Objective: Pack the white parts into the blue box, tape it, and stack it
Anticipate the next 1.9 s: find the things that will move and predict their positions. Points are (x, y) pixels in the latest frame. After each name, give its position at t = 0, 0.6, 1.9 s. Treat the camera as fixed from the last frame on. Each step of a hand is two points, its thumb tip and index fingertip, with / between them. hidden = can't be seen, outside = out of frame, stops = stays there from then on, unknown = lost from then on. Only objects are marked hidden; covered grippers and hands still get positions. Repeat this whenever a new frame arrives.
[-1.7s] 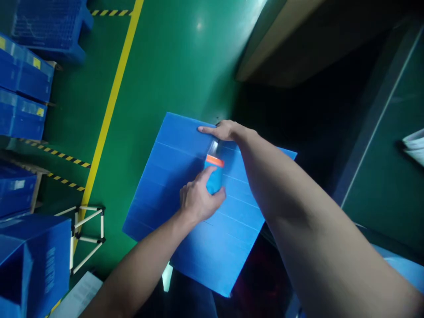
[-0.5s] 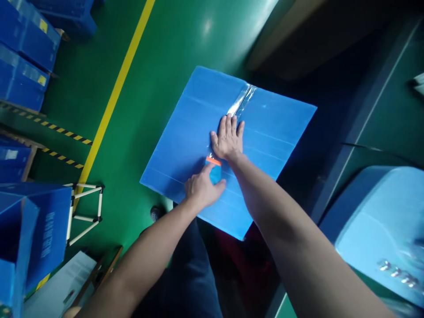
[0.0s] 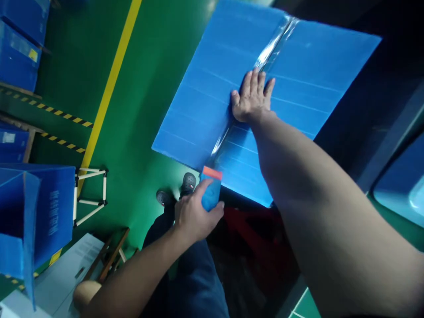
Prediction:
blue and orange tape dispenser: (210, 188) (195, 206) (207, 190)
left hand: (220, 203)/(211, 180) (203, 220)/(196, 200) (217, 203)/(205, 182)
right hand: (234, 92)/(251, 74) (214, 133)/(229, 117) (219, 184)/(213, 159)

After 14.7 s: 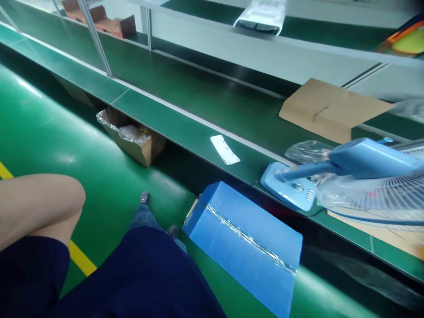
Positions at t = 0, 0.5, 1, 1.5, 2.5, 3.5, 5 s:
white label sheet: (225, 149) (225, 149) (225, 149) (227, 150) (228, 142) stops

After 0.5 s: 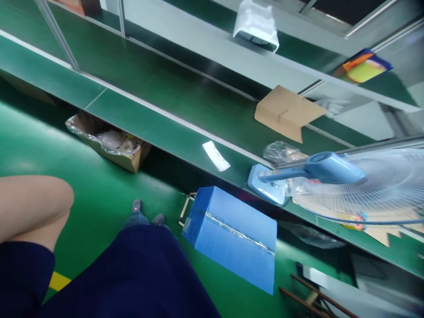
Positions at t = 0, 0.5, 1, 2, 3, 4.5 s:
white label sheet: (216, 155) (216, 155) (218, 156) (221, 150) stops

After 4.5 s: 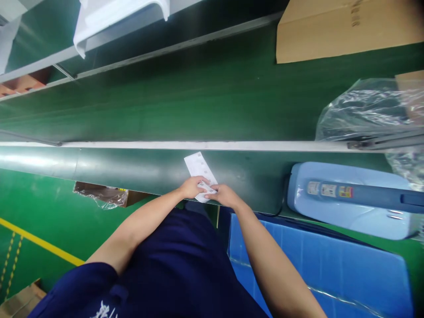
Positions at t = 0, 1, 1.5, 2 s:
left hand: (204, 192)/(209, 185) (201, 189)/(203, 180) (196, 180)/(195, 174) unknown
right hand: (205, 196)/(207, 196) (201, 194)/(204, 191) (204, 190)/(206, 190) (196, 192)/(196, 180)

